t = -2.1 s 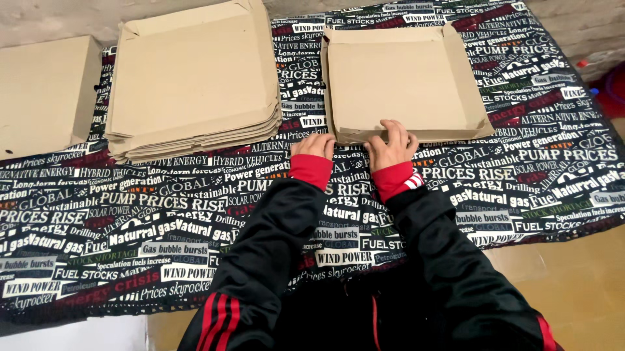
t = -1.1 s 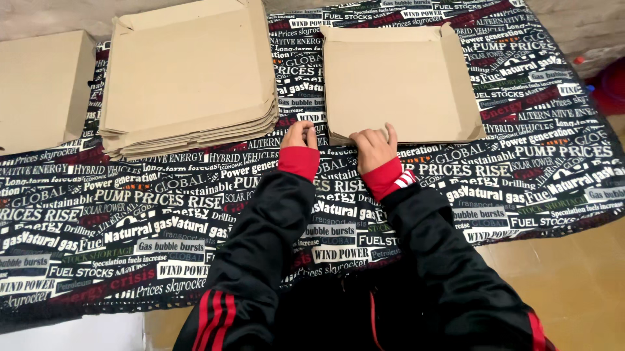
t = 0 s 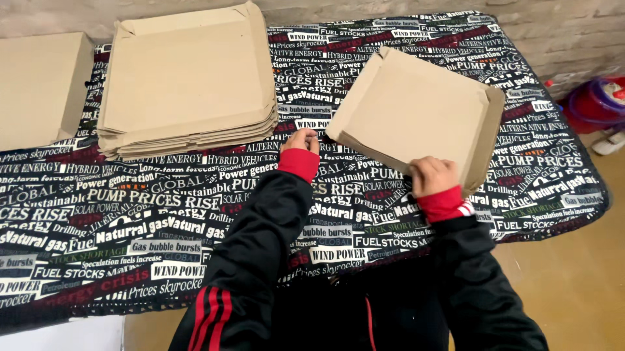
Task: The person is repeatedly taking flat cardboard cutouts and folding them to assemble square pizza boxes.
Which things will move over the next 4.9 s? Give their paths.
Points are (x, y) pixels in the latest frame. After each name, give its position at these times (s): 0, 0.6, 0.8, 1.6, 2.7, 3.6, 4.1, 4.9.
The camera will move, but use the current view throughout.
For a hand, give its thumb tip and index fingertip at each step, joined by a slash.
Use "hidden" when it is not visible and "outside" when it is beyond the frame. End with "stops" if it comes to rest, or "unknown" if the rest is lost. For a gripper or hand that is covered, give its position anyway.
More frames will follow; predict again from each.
cardboard pizza box tray: (418, 119) (434, 117) (433, 117) (441, 115) (446, 126) (449, 129) (452, 130) (457, 131)
left hand: (314, 139)/(314, 137) (350, 152)/(350, 147) (352, 149)/(352, 145) (362, 157)/(373, 147) (312, 133)/(309, 121) (331, 141)/(332, 137) (358, 158)/(362, 150) (378, 155)/(377, 149)
right hand: (411, 167)/(408, 165) (410, 171)/(405, 163) (405, 174)/(406, 161) (404, 178)/(405, 167) (485, 201)/(478, 197) (417, 177)/(425, 173) (435, 170)/(439, 167) (436, 167)/(436, 166)

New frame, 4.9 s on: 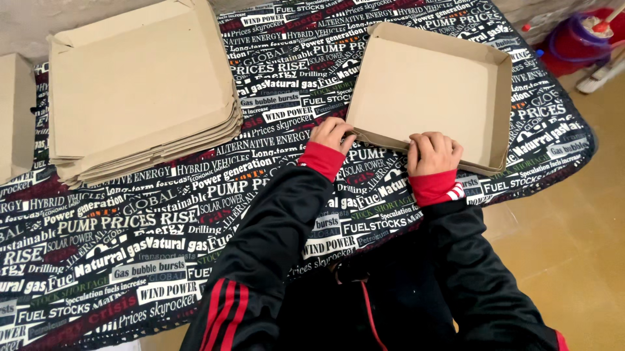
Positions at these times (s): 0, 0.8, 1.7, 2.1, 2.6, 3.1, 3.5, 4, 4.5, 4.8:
cardboard pizza box tray: (431, 98) (434, 96) (410, 97) (411, 96) (415, 92) (420, 96) stops
left hand: (353, 135)/(350, 130) (356, 139)/(360, 135) (285, 117)/(285, 107) (295, 118)/(294, 109) (324, 128)/(327, 108) (335, 137)/(339, 117) (336, 137)/(340, 117) (326, 131)/(329, 119) (337, 125)/(337, 118) (341, 125)/(339, 121)
right hand: (413, 140)/(413, 138) (412, 141)/(413, 140) (484, 154)/(480, 141) (369, 150)/(370, 137) (376, 149)/(374, 131) (382, 153)/(380, 135) stops

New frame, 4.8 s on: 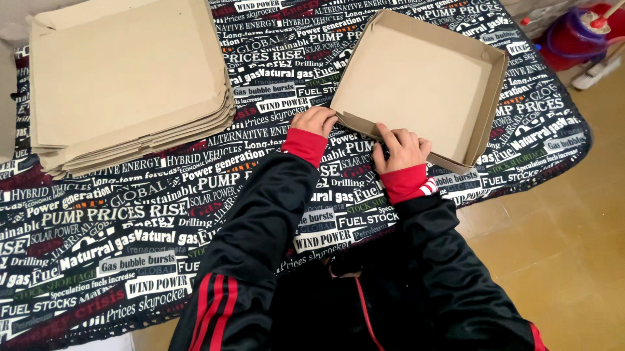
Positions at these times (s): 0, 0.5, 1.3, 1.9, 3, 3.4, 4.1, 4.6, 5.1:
cardboard pizza box tray: (420, 89) (420, 88) (421, 89) (423, 89) (478, 78) (420, 97) (429, 87) stops
cardboard pizza box outer half: hidden hidden hidden hidden (393, 49) (393, 49) (393, 49) (405, 147) (404, 146)
left hand: (337, 118)/(335, 113) (337, 117)/(334, 114) (335, 113)/(335, 104) (334, 114)/(334, 101) (347, 127)/(340, 99) (327, 118)/(318, 93) (344, 112)/(343, 90) (339, 105)/(343, 94) (348, 112)/(345, 99)
right hand: (377, 145)/(378, 126) (377, 144)/(378, 126) (383, 136)/(378, 124) (351, 117)/(345, 111) (521, 119)/(530, 114) (476, 167)/(474, 166) (459, 163)/(452, 169) (465, 160)/(482, 171) (469, 155)/(491, 142)

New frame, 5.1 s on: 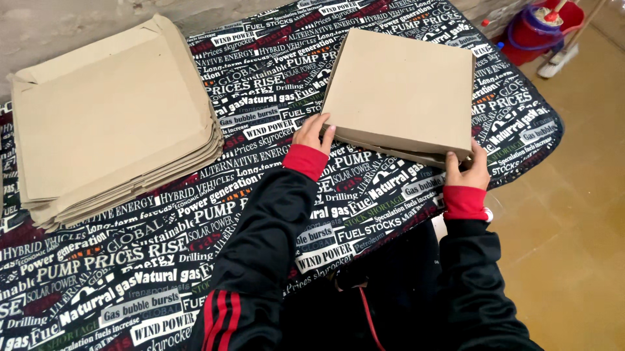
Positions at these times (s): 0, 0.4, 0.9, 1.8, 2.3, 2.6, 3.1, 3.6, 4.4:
cardboard pizza box tray: (402, 92) (401, 91) (397, 108) (363, 156) (110, 215) outside outside outside outside
cardboard pizza box outer half: (391, 153) (390, 147) (390, 163) (350, 193) hidden hidden hidden hidden hidden
left hand: (332, 127)/(328, 115) (342, 136)/(329, 114) (324, 140)/(331, 119) (274, 178)/(270, 152) (9, 337)/(13, 320) outside (28, 345)/outside (18, 328)/outside (136, 169)/(129, 162)
right hand: (453, 154)/(471, 139) (445, 157)/(476, 136) (460, 170)/(462, 158) (433, 216)/(439, 197) (432, 189)/(436, 173) (397, 193)/(400, 178) (389, 192)/(389, 183) (386, 192)/(386, 185) (393, 196)/(389, 192)

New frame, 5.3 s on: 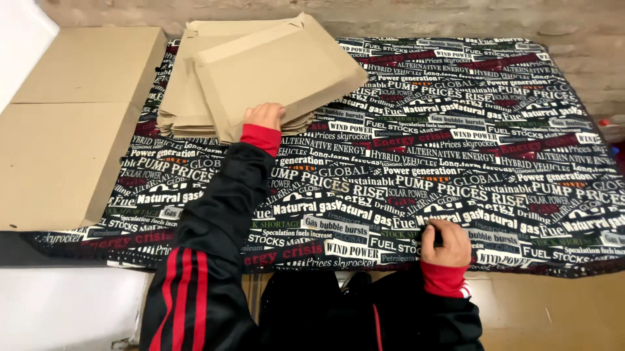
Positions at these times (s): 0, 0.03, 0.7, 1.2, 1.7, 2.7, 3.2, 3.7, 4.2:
flat cardboard box cutout: (278, 74) (288, 77) (464, 149) (463, 152) (432, 144) (467, 146) (478, 149) (448, 153) (455, 136)
left hand: (285, 111)/(283, 116) (296, 113)/(293, 118) (418, 174)/(429, 172) (333, 137)/(338, 131) (327, 134)/(330, 128) (375, 175)/(378, 174) (395, 180)/(396, 177) (352, 136)/(354, 133) (357, 146)/(359, 134)
right hand: (434, 226)/(431, 222) (434, 226)/(431, 222) (446, 213)/(461, 197) (368, 173)/(390, 158) (409, 214)/(405, 207) (426, 197)/(416, 186) (424, 196)/(416, 185) (422, 210)/(411, 210) (476, 213)/(480, 199)

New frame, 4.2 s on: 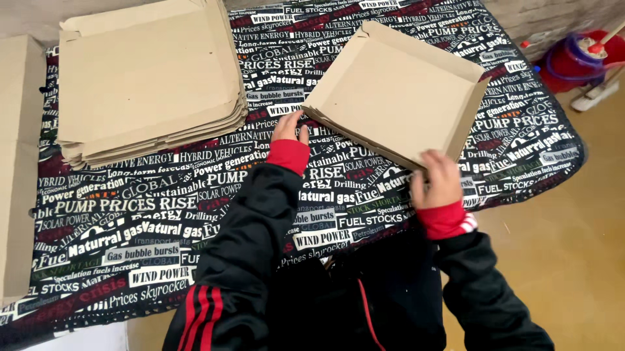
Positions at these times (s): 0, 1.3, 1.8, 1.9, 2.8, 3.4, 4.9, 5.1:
flat cardboard box cutout: (395, 95) (400, 98) (399, 97) (400, 98) (401, 99) (404, 98) (428, 110) (444, 116)
left hand: (302, 125)/(300, 112) (320, 131)/(321, 111) (325, 132)/(326, 115) (321, 131)/(320, 109) (310, 114)/(309, 111) (318, 121)/(319, 115) (308, 123)/(308, 113) (308, 123)/(310, 115)
right hand: (431, 167)/(431, 153) (373, 174)/(377, 162) (373, 174)/(377, 162) (373, 173)/(377, 161) (374, 174)/(383, 153) (375, 174)/(383, 154) (433, 185)/(439, 173) (454, 177)/(457, 175)

